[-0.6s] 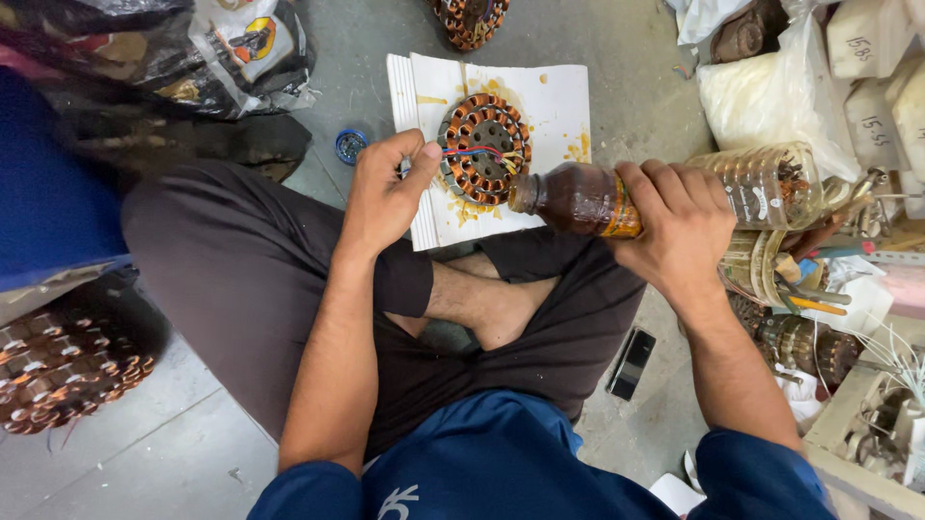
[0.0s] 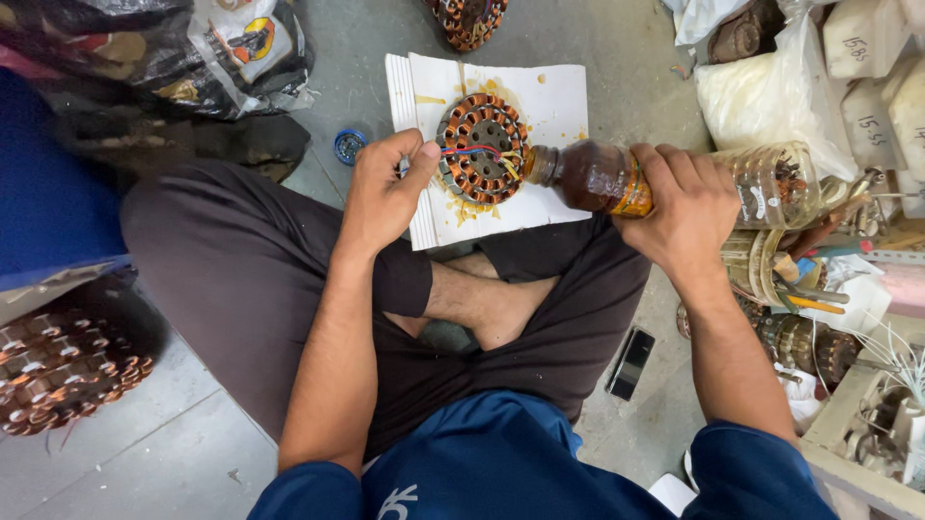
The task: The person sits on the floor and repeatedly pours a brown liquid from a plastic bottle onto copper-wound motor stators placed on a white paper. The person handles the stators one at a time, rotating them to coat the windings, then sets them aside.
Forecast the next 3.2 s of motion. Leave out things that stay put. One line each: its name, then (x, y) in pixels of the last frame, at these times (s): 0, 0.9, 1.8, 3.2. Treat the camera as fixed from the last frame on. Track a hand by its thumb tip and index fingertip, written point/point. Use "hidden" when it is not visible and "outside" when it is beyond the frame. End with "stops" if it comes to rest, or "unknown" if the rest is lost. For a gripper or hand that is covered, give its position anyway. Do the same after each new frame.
plastic bottle of brown varnish: (610, 179) (610, 136) (580, 105) (550, 119)
left hand: (437, 146)/(412, 171) (437, 149)/(410, 172) (436, 155)/(415, 176) (457, 190)/(438, 192)
right hand: (624, 199)/(636, 148) (628, 159)/(636, 110) (606, 129)/(608, 78) (580, 138)/(572, 79)

